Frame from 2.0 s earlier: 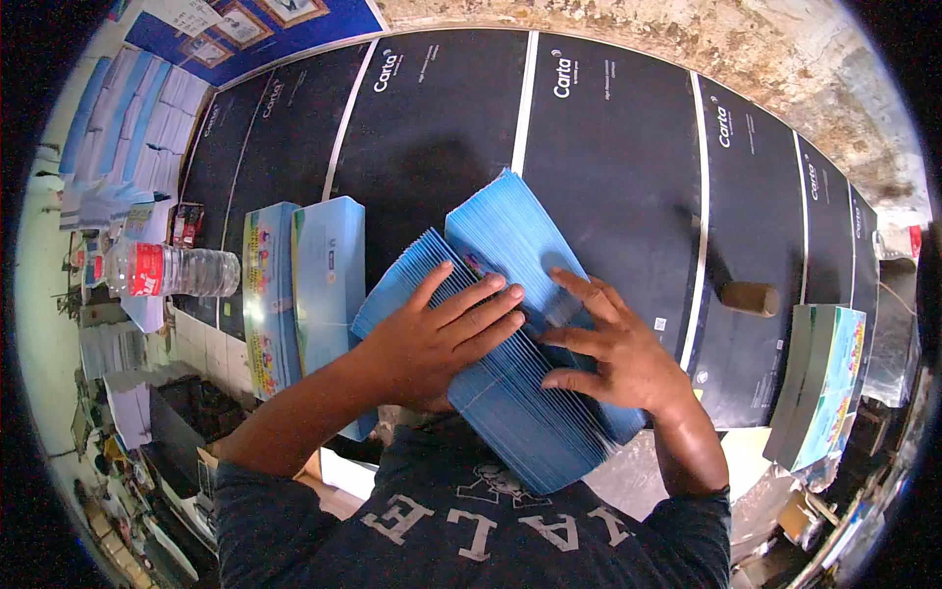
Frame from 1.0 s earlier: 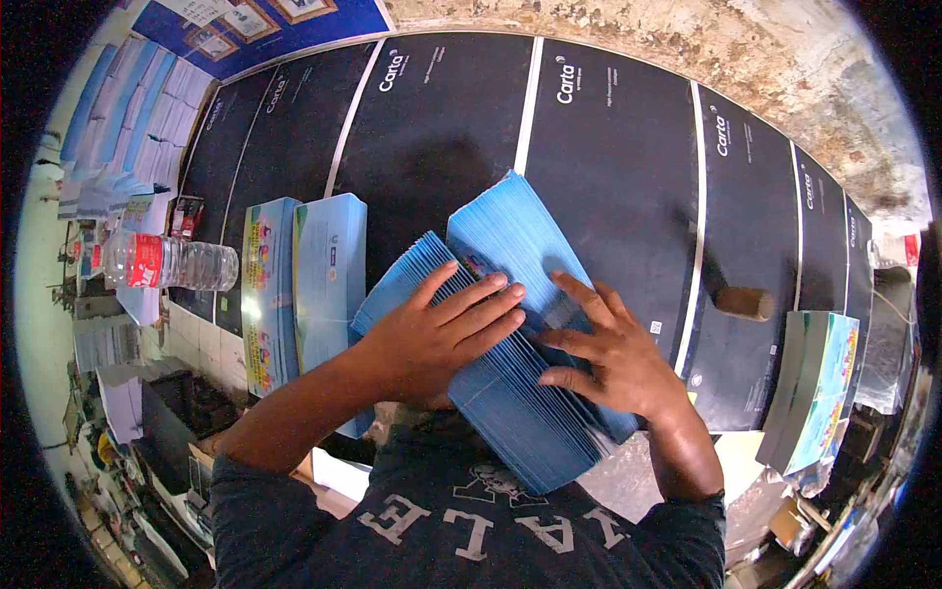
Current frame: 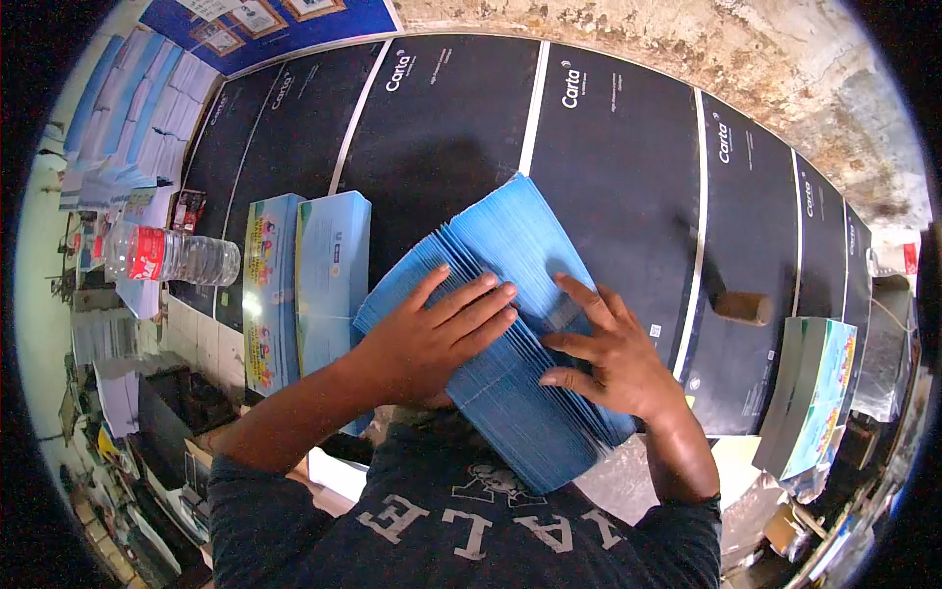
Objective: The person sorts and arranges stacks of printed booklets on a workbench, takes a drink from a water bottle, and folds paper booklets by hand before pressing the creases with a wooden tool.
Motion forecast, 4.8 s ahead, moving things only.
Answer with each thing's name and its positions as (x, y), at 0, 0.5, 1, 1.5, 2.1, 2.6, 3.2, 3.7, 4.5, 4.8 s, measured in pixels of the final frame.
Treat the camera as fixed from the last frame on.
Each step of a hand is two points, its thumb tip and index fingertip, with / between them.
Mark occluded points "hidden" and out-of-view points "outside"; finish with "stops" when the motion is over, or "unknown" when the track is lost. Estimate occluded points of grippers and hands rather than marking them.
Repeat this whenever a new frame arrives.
right hand: (546, 381)/(551, 344) (548, 382)/(557, 343) (549, 380)/(553, 340) (549, 378)/(557, 344) (547, 382)/(552, 348) (542, 386)/(550, 350) (543, 384)/(545, 348) (536, 398)/(549, 350) (541, 396)/(546, 352) (533, 403)/(546, 353)

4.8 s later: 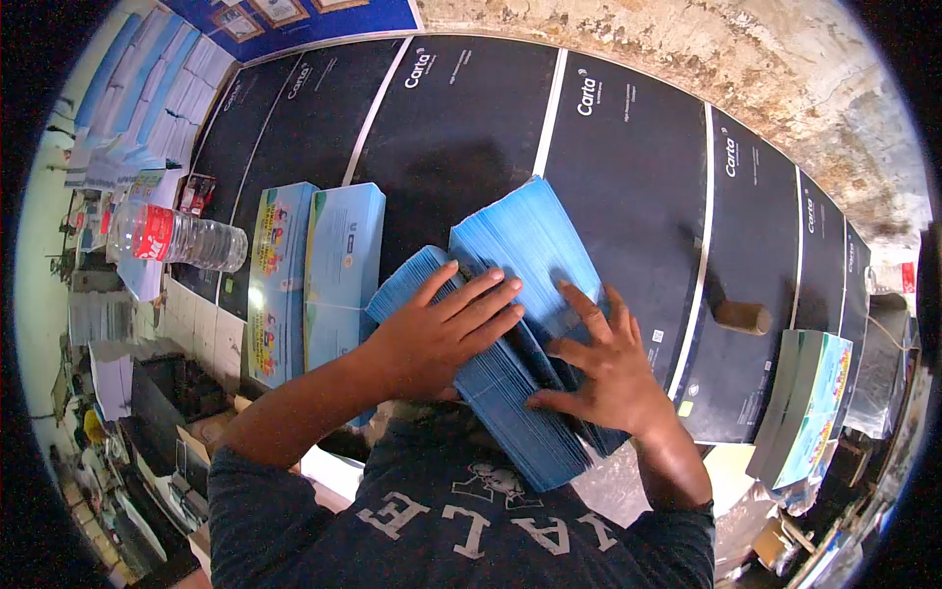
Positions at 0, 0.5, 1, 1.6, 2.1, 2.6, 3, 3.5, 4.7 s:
stack of blue printed booklets: (477, 367) (475, 368) (478, 371) (472, 373) (475, 372) (469, 376) (475, 377) (491, 364) (570, 365)
stack of blue booklets with yellow illustrated covers: (552, 305) (551, 305) (550, 305) (550, 308) (550, 309) (548, 309) (558, 313) (594, 316) (547, 142)
left hand: (477, 389)/(514, 311) (474, 389)/(513, 310) (470, 373)/(504, 327) (462, 379)/(502, 330) (460, 377)/(505, 328) (455, 379)/(504, 330) (466, 357)/(506, 320) (477, 342)/(482, 333) (534, 390)/(536, 324)
right hand: (540, 399)/(555, 351) (541, 398)/(555, 352) (565, 381)/(535, 337) (528, 398)/(541, 348) (527, 401)/(541, 348) (544, 385)/(531, 327) (537, 386)/(525, 314) (601, 364)/(645, 309) (636, 420)/(673, 341)

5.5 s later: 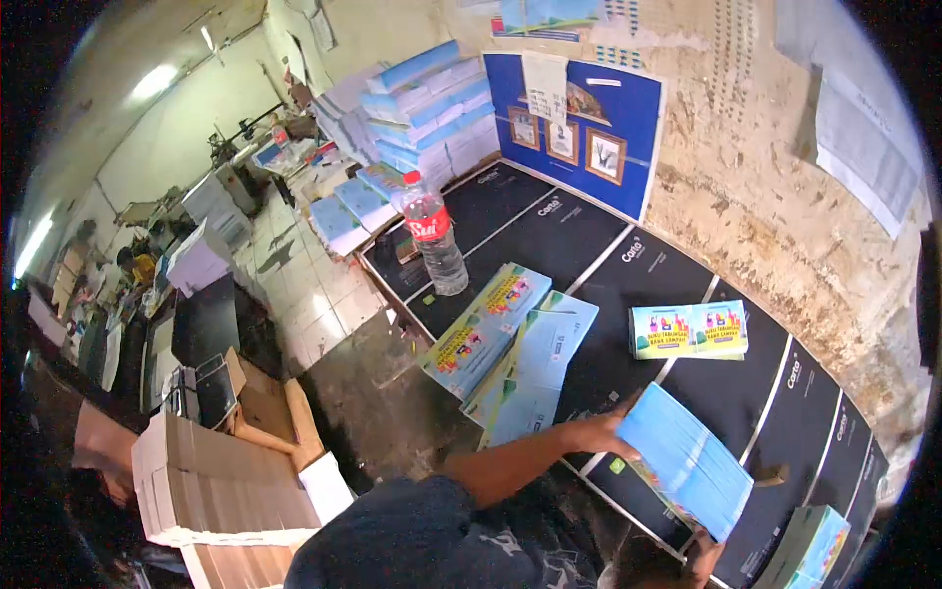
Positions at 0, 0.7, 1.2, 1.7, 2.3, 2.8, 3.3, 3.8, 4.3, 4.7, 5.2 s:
stack of blue printed booklets: (686, 458) (672, 458) (671, 459) (666, 458) (669, 447) (667, 459) (659, 467) (641, 462) (642, 448) stops
left hand: (634, 460)/(644, 388) (608, 450)/(630, 393) (612, 443)/(632, 404) (618, 441)/(627, 404) (613, 442)/(627, 416) (616, 445)/(633, 396) (607, 436)/(617, 404) (652, 376)/(642, 379) (651, 382)/(644, 375) (663, 364)/(648, 368) (658, 369)/(649, 365)
right hand: (702, 528)/(722, 508) (690, 518)/(716, 501) (680, 519)/(721, 495) (681, 518)/(717, 495) (685, 511)/(707, 492) (689, 520)/(719, 496) (690, 523)/(706, 500) (615, 524)/(622, 519) (641, 378)/(671, 354) (641, 417)/(687, 397) (631, 473)/(674, 458)

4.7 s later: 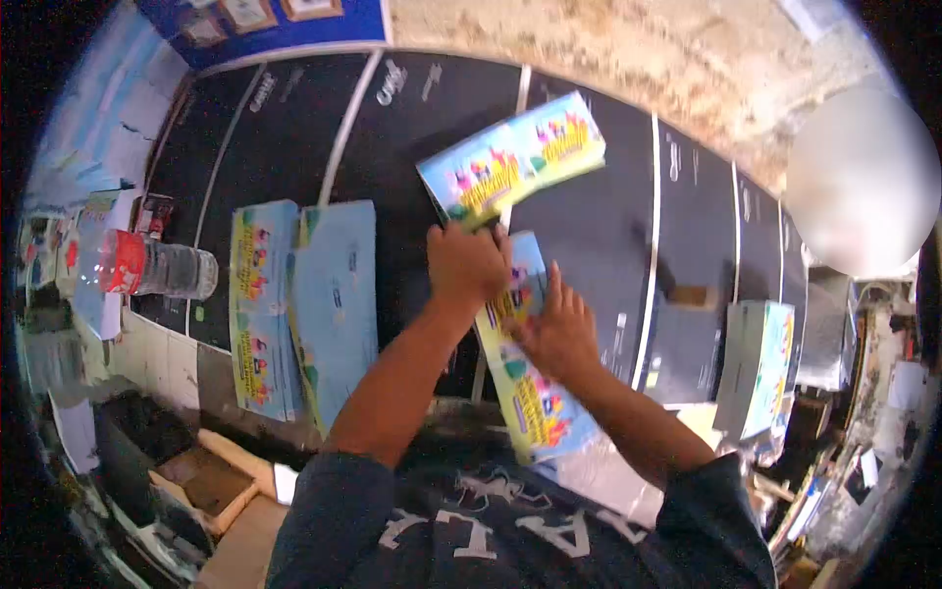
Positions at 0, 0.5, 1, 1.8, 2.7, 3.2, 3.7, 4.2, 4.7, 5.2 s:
stack of blue printed booklets: (530, 350) (525, 347) (526, 374) (564, 329) (592, 355) (586, 347) (591, 340) (585, 342) (579, 343) (597, 365)
left hand: (502, 231)/(483, 240) (498, 236)/(482, 236) (492, 262)/(481, 252) (514, 348)/(521, 279) (511, 388)/(480, 299) (569, 382)/(611, 323) (606, 361)/(579, 322) (588, 367)/(555, 309) (558, 339)/(529, 302) (577, 344)/(579, 324)
right hand: (507, 317)/(556, 260) (533, 377)/(573, 331) (548, 411)/(565, 361) (609, 368)/(627, 322) (641, 400)/(674, 345) (634, 386)/(654, 360) (609, 334)/(603, 317) (593, 346)/(606, 329) (604, 351)/(654, 322) (623, 386)/(625, 338)

